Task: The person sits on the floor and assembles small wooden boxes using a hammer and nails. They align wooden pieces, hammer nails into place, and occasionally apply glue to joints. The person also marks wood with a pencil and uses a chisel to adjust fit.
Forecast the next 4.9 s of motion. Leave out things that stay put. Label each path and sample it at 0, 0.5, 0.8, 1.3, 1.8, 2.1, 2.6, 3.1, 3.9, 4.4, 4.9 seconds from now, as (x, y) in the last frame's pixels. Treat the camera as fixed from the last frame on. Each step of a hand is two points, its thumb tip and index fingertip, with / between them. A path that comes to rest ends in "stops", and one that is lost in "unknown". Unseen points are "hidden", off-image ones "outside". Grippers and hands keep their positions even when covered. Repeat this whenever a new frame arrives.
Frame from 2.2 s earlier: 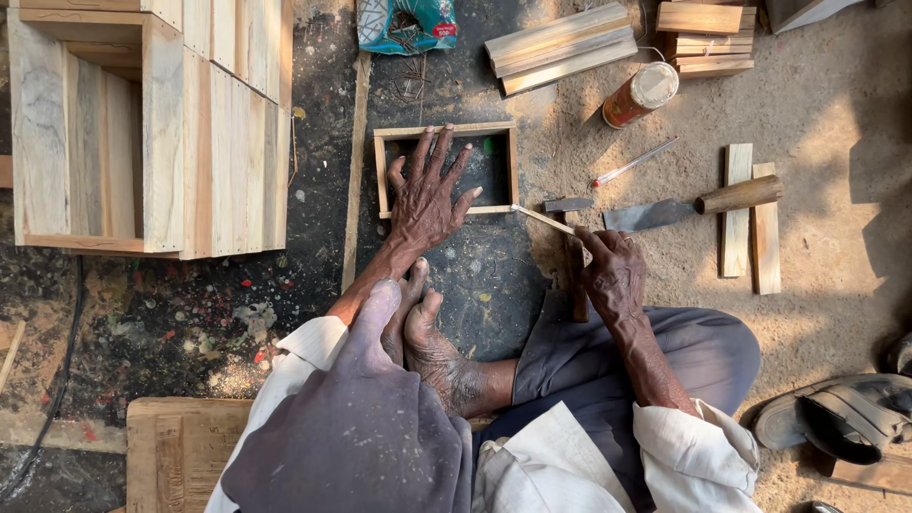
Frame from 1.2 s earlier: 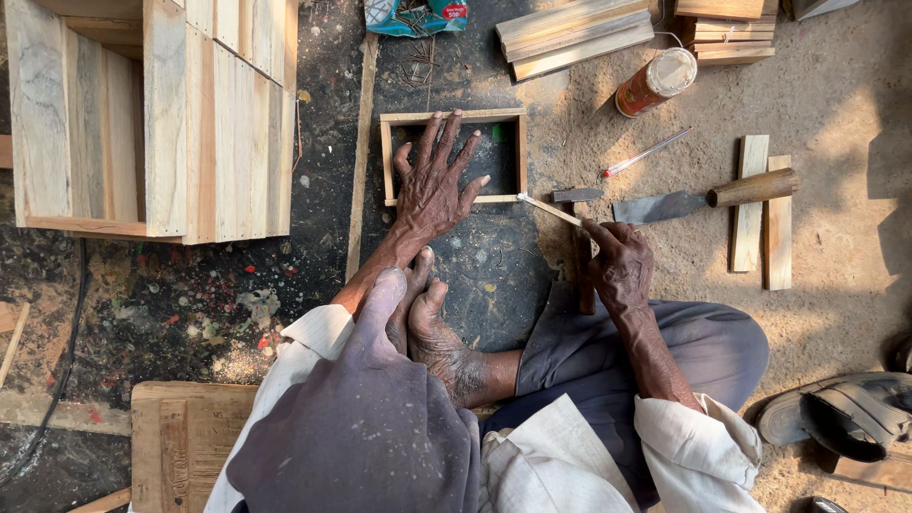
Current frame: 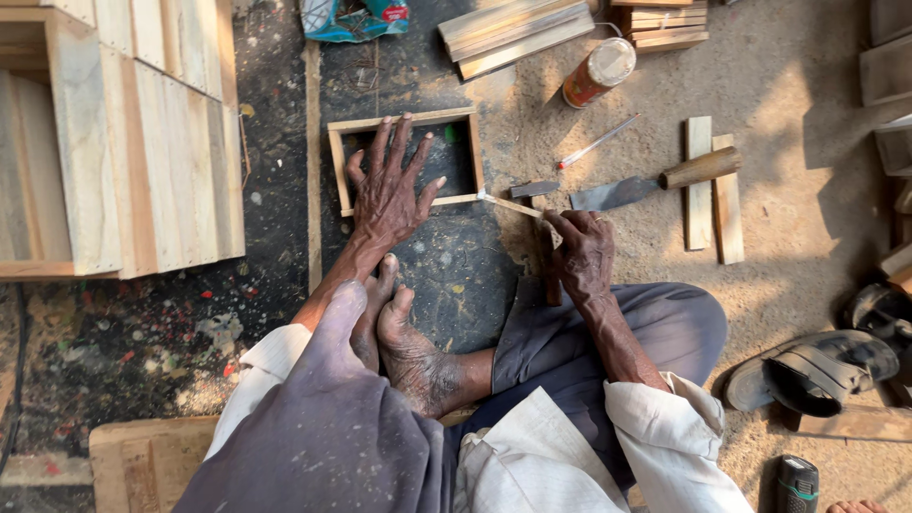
small rectangular wooden frame: (406, 161) (407, 160) (406, 160) (408, 160) (408, 161) (407, 161) (406, 161) (405, 161) (412, 162) (420, 153) (454, 171)
thin wooden glue stick: (527, 211) (535, 198) (535, 197) (524, 170) (511, 136) (511, 144) (614, 112) (613, 36) (627, 55) stops
hammer: (547, 242) (547, 242) (547, 242) (547, 242) (547, 242) (547, 242) (547, 242) (547, 242) (547, 242) (550, 229) (616, 202)
left hand: (438, 184)/(427, 138) (438, 182)/(427, 138) (437, 183)/(426, 139) (438, 183)/(427, 139) (439, 182)/(427, 139) (440, 182)/(429, 139) (437, 174)/(426, 124) (435, 175)/(422, 127) (354, 147)/(298, 109) (356, 113)/(333, 93) (429, 149)/(411, 119)
right hand: (567, 245)/(548, 215) (573, 236)/(555, 207) (572, 233)/(553, 203) (556, 203)/(547, 177) (542, 183)/(531, 148) (541, 185)/(528, 151) (631, 157)/(627, 145) (624, 85)/(630, 65) (593, 208)/(607, 182) (551, 239)/(558, 233) (604, 207)/(633, 179)

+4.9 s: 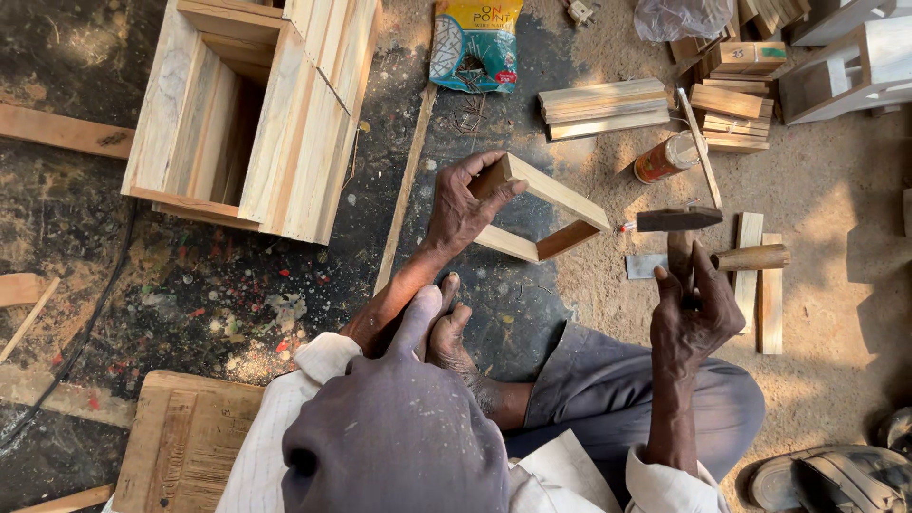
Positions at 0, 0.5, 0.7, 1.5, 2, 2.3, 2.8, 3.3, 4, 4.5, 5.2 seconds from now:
small rectangular wooden frame: (539, 209) (551, 219) (550, 217) (481, 235) (476, 232) (479, 229) (478, 229) (474, 226) (493, 228) (485, 225) outside
hammer: (681, 264) (609, 202) (608, 203) (638, 309) (629, 285) (620, 268) (613, 288) (552, 238) (495, 206) (624, 283) (571, 261)
left hand: (524, 186)/(509, 161) (553, 210)/(533, 169) (548, 211)/(531, 171) (466, 251)/(467, 195) (492, 235)/(494, 225) (496, 231)/(498, 221) (497, 235)/(505, 215) (501, 230)/(500, 227) (502, 229)/(505, 205) (488, 228)/(521, 210) outside
right hand: (662, 270)/(694, 249) (608, 213)/(598, 181) (605, 220)/(602, 183) (618, 313)/(647, 289) (609, 288)/(626, 267) (606, 267)/(611, 244) (594, 280)/(595, 260) (535, 241)/(532, 210) (467, 214)/(451, 185) (609, 278)/(633, 253) (554, 261)/(548, 227)

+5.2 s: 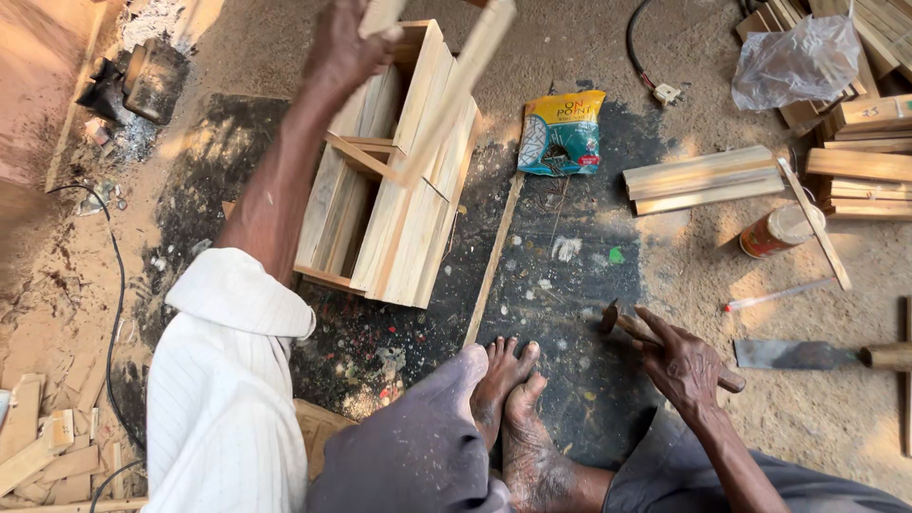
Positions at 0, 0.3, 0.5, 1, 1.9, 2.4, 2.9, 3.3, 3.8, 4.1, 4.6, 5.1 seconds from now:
small rectangular wooden frame: (416, 78) (356, 74) (361, 81) (355, 95) (378, 74) (364, 81) (377, 76) (370, 75) stops
hammer: (667, 346) (658, 346) (655, 350) (656, 351) (652, 352) (650, 353) (646, 345) (651, 339) (655, 347) (699, 396) (746, 427) (745, 440)
left hand: (399, 31)/(386, 2) (339, 35)/(308, 23) (419, 185)/(400, 163) (523, 383)/(503, 360) (524, 334)/(521, 295) (393, 51)/(338, 43) (402, 43)/(335, 11) (503, 402)/(508, 371) (508, 424)/(509, 396) (508, 409)/(512, 383) (507, 357)/(515, 338) (524, 379)/(533, 362)
right hand: (649, 345)/(640, 308) (644, 350)/(634, 311) (640, 351)/(630, 312) (641, 355)/(633, 316) (638, 353)/(629, 314) (634, 353)/(625, 314) (628, 342)/(620, 309) (638, 335)/(630, 299) (640, 351)/(652, 309) (703, 385)/(720, 344) (725, 401)/(751, 364) (750, 465)/(797, 420)

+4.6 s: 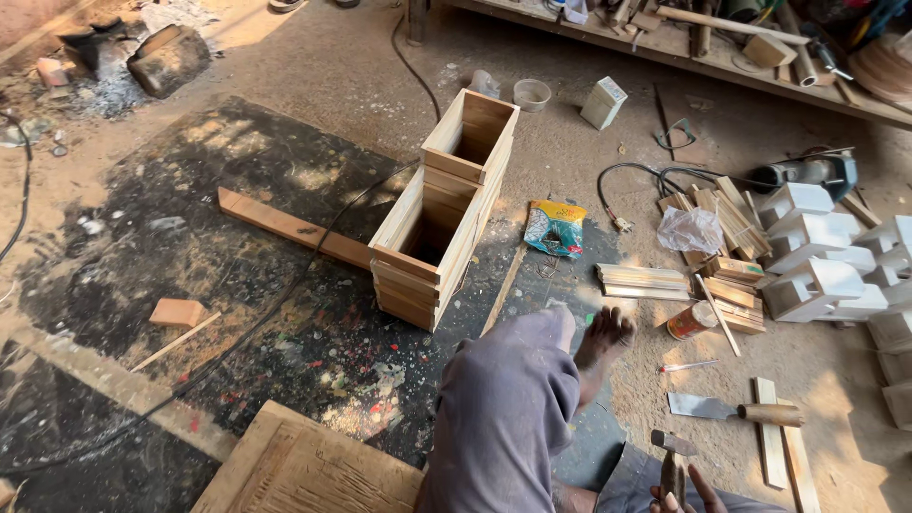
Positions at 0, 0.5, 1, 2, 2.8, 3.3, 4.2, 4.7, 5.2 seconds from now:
hammer: (671, 473) (702, 451) (622, 411) (595, 392) (591, 398) (590, 398) (588, 398) (587, 396) (618, 393)
left hand: (505, 390)/(507, 378) (511, 416)/(514, 405) (473, 432)/(478, 421) (388, 245)/(358, 231) (367, 251)/(360, 248) (374, 240)/(367, 243) (450, 251)/(418, 208) (481, 265)/(452, 216) (566, 354)/(563, 328)
right hand: (660, 448)/(671, 425) (710, 465)/(732, 435) (622, 413)/(640, 378) (581, 387)/(602, 361) (570, 400)/(591, 377) (569, 401)/(590, 376) (568, 402)/(588, 379) (578, 404)/(595, 373) (610, 400)/(631, 375)

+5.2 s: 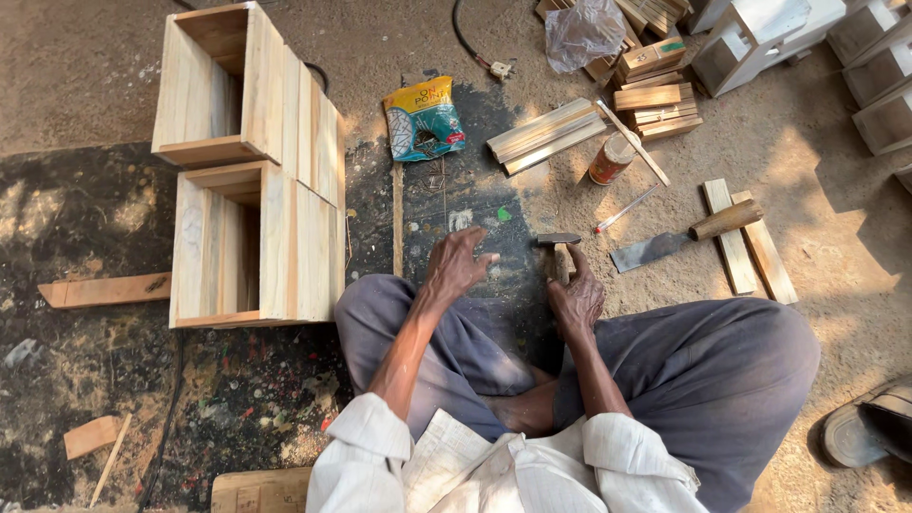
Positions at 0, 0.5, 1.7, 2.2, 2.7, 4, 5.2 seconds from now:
wide chisel with wooden handle: (688, 235) (688, 235) (688, 235) (696, 244) (693, 238) (709, 3) outside
bunch of long wooden slats: (543, 131) (542, 130) (502, 227) (506, 225) stops
left hand: (496, 257)/(483, 229) (515, 153)/(508, 123) (470, 264)/(471, 224) (505, 250)/(491, 220) stops
right hand: (557, 282)/(571, 243) (526, 291)/(555, 257) (629, 229)/(666, 206) (722, 226)/(733, 248) (696, 228)/(703, 238) outside outside

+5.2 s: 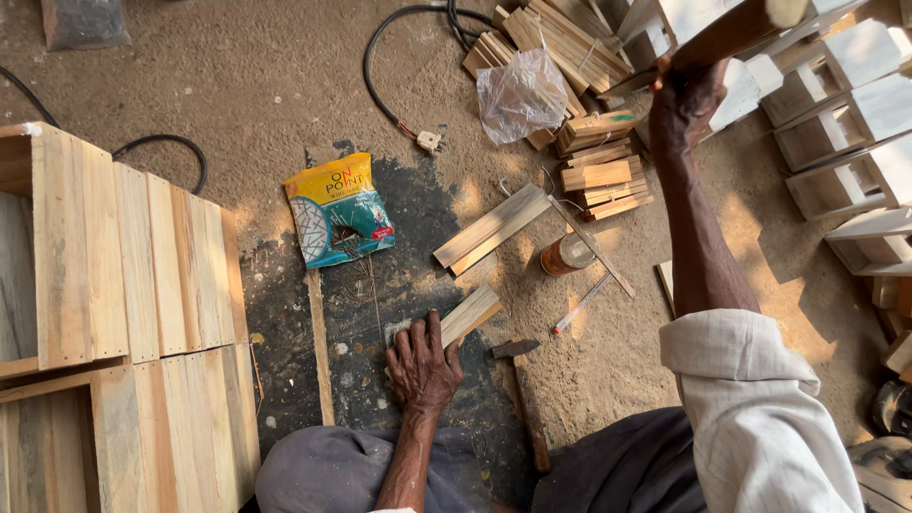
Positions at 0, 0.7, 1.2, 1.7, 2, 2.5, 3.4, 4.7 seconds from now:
wide chisel with wooden handle: (677, 64) (724, 218) (719, 261) stops
short wooden slat: (597, 174) (597, 174) (597, 174) (600, 177) (661, 201) (627, 217) (633, 217) (638, 215)
right hand: (665, 48)/(680, 42) (712, 218)/(721, 200) (702, 230)/(700, 216) (616, 190)/(598, 166) (670, 219)/(661, 192) (634, 227)/(617, 204) (637, 238)/(625, 206) (649, 229)/(626, 206)

